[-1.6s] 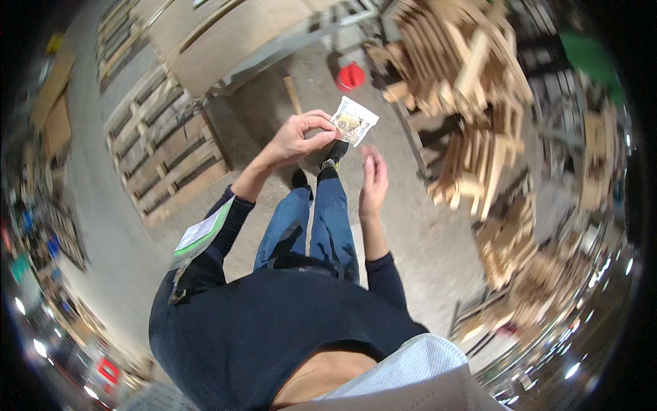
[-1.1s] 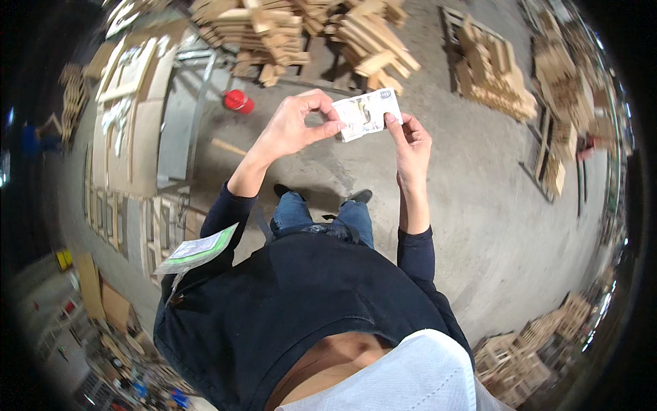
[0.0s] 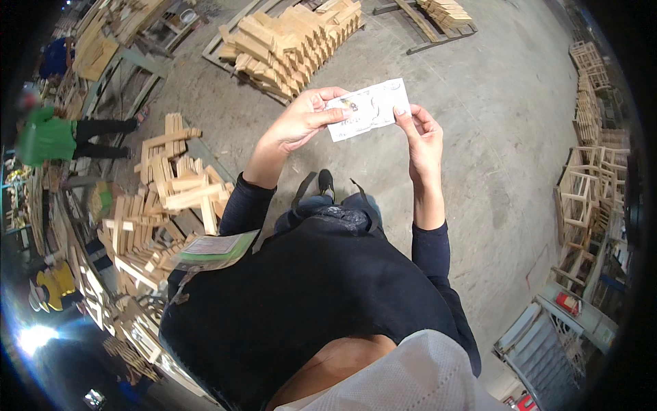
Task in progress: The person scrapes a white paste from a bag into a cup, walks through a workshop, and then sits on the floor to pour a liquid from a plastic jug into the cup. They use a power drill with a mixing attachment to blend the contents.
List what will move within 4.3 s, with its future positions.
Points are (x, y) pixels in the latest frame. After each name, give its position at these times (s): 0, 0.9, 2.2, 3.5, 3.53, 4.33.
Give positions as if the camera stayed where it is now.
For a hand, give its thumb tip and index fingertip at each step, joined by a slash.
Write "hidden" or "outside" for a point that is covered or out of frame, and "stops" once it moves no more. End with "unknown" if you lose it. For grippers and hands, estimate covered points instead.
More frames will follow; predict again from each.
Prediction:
small printed paper banknote: (368, 109) outside outside outside outside outside
left hand: (347, 112)/(356, 102) outside outside outside outside outside
right hand: (397, 110)/(395, 108) outside outside outside outside outside

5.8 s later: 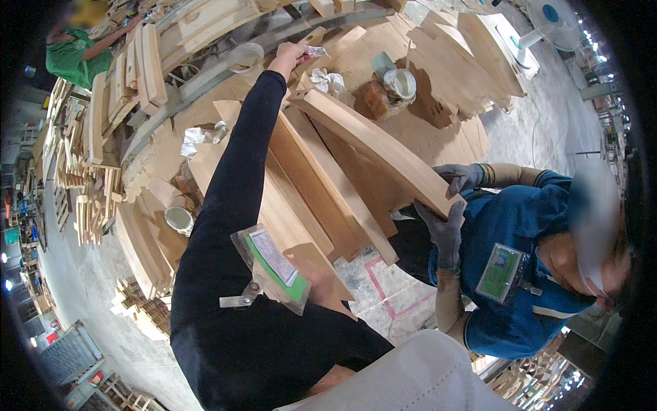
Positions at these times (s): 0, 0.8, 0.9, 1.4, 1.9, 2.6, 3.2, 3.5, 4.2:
left hand: (314, 50)/(313, 49) (247, 71)/(250, 66) (213, 100)/(219, 91) (145, 238)/(134, 228) (146, 238)/(135, 233) (148, 240)/(137, 234) (148, 241)/(138, 237) (150, 238)/(139, 234) (148, 234)/(138, 229)
right hand: (294, 273)/(288, 258) (304, 252)/(301, 245) (304, 246)/(302, 241) (310, 237)/(309, 231) (304, 229)/(305, 224) (308, 231)/(309, 228) (313, 225)/(312, 222) (317, 224)/(316, 221) (304, 232)/(303, 226)

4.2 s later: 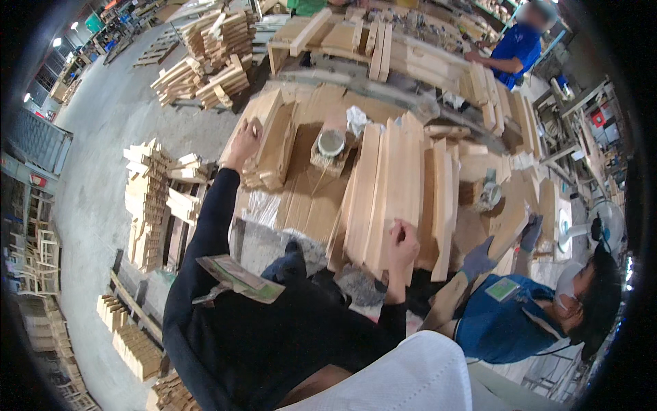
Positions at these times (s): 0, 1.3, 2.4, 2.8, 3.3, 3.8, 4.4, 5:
paste-crusted cup with flat brown handle: (331, 141) (311, 123) (401, 393) outside (448, 390) (463, 350) (492, 319) (514, 283)
left hand: (259, 129)/(252, 119) (302, 92)/(312, 94) (425, 394)/(425, 392) outside (460, 386)/(459, 383) (468, 343)/(469, 340) (500, 306)/(500, 303) (519, 270)/(519, 267)
right hand: (398, 223)/(397, 221) (400, 221)/(402, 223) outside outside outside (421, 394)/(418, 392) (462, 332)/(459, 332) (483, 315)/(479, 316)

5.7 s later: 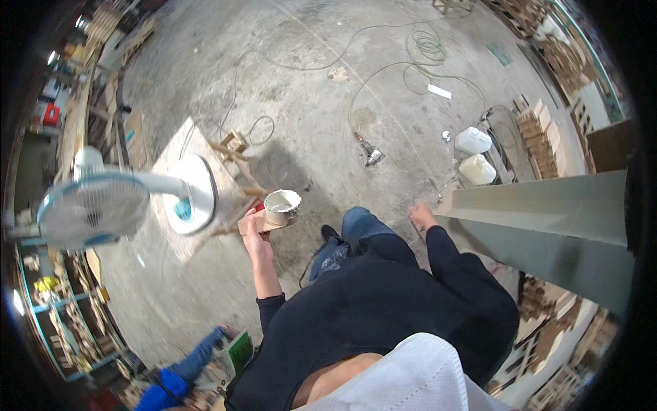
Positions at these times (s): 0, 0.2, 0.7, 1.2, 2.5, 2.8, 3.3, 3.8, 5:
paste-crusted cup with flat brown handle: (280, 208) (266, 164) (313, 57) (406, 22) (441, 118) (439, 120) (423, 149) stops
plastic jug of yellowish liquid: (477, 171) (477, 171) (477, 171) (477, 171) (470, 167) (460, 160) (409, 166) (412, 161) (413, 162)
round white jug cap: hidden hidden hidden (506, 110) (471, 173) (448, 156) (421, 150) (432, 147) (433, 155)
left hand: (246, 219)/(248, 212) (236, 169)/(240, 165) (289, 52)/(292, 55) (388, 14)/(391, 19) (438, 110)/(436, 112) (439, 114)/(438, 116) (423, 143)/(423, 147) (421, 148)/(426, 150) (431, 158)/(424, 161)
right hand: (404, 211)/(405, 212) (391, 220)/(391, 222) (394, 158)/(392, 163) (389, 182)/(387, 183) (490, 187)/(489, 184) (459, 187)/(457, 184) (404, 183)/(401, 175) (407, 172)/(405, 163) (409, 175)/(406, 165)

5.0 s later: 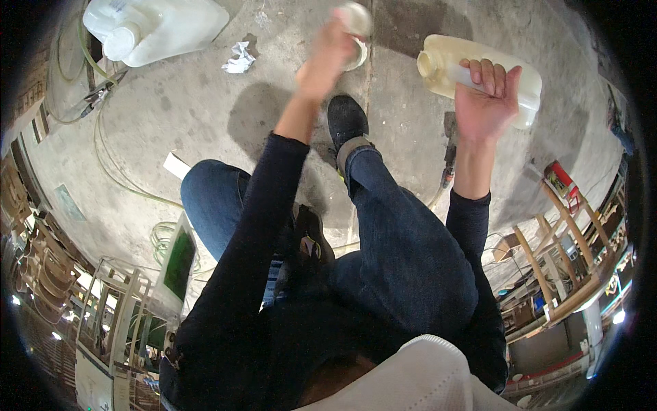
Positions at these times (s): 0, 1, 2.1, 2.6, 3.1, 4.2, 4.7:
paste-crusted cup with flat brown handle: (355, 54) (354, 58) (347, 56) (346, 55) (347, 55) (345, 56) (341, 57)
plastic jug of yellowish liquid: (483, 80) (428, 70) (399, 62) (391, 64) (392, 70) (406, 70) (440, 62)
round white jug cap: (355, 20) (258, 28) stops
left hand: (335, 19)/(351, 25) (341, 82)/(329, 69) (333, 77)/(331, 68) (334, 76)/(332, 67) (334, 76)/(331, 67) (331, 75)/(328, 69) (329, 77)/(327, 71)
right hand: (518, 71)/(498, 93) (435, 53)/(409, 40) (384, 48)/(381, 38) (384, 48)/(382, 39) (385, 48)/(384, 43) (381, 49)/(380, 41) (373, 51)/(373, 45)

